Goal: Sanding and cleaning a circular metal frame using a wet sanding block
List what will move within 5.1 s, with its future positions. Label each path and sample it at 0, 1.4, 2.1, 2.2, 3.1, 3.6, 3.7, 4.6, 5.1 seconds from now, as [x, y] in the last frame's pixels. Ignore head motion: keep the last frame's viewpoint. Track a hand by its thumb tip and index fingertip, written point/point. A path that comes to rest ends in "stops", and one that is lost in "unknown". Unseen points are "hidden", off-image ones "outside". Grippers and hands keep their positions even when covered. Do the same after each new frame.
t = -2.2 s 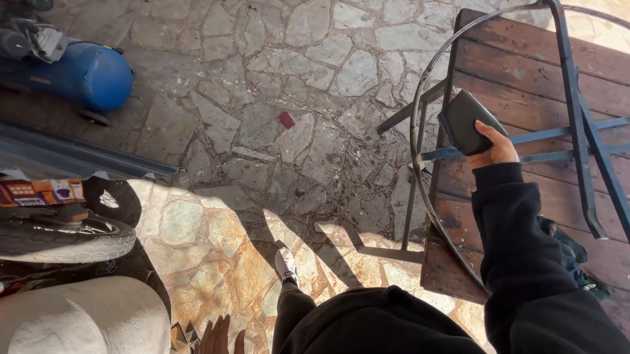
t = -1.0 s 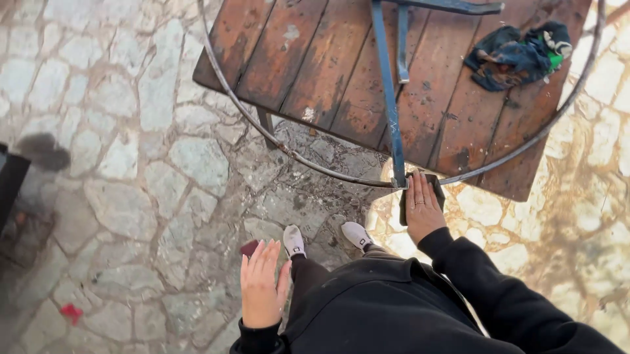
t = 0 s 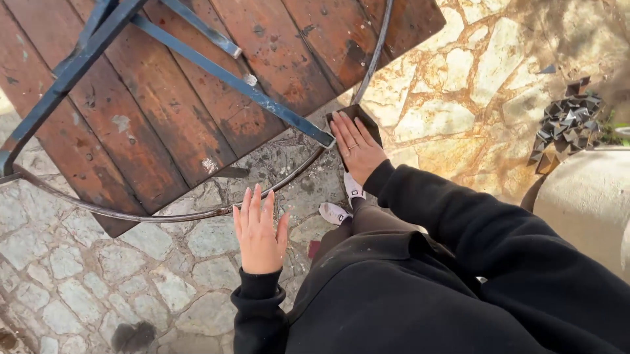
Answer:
black sanding block: [354, 130] [343, 136] [323, 157] [345, 129] [341, 131] [363, 99] [345, 125] [297, 184] [308, 178]
left hand: [287, 214]/[271, 193] [280, 228]/[256, 188] [264, 233]/[263, 188] [261, 234]/[261, 189] [269, 234]/[262, 187] [272, 232]/[262, 188] [272, 231]/[262, 187] [226, 237]/[222, 201] [208, 238]/[212, 208]
right hand: [343, 147]/[330, 123] [328, 165]/[347, 119] [316, 180]/[335, 140] [327, 154]/[349, 114] [336, 162]/[342, 116] [349, 130]/[365, 81] [329, 155]/[351, 110] [277, 208]/[289, 171] [297, 183]/[301, 158]

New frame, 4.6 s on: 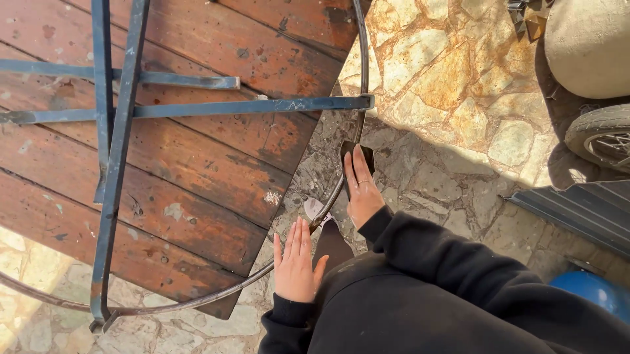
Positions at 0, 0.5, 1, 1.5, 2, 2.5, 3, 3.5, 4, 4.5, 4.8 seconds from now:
black sanding block: [357, 165] [362, 155] [360, 139] [354, 168] [372, 161] [357, 146] [353, 145] [355, 151] [383, 97] [375, 47] [357, 6]
left hand: [327, 253]/[304, 222] [309, 266]/[297, 235] [303, 263]/[296, 238] [302, 258]/[295, 234] [301, 258]/[290, 240] [307, 257]/[290, 249] [302, 255]/[283, 251] [333, 179]/[328, 160] [351, 192]/[335, 171] [351, 197]/[335, 176] [351, 201]/[336, 188]
right hand: [352, 201]/[345, 157] [355, 167]/[346, 142] [367, 166]/[355, 127] [348, 176]/[356, 154] [371, 153]/[372, 150] [325, 160]/[368, 128] [329, 159]/[367, 126] [348, 165]/[355, 138] [395, 84]/[359, 99] [366, 76]/[365, 46] [334, 42]/outside

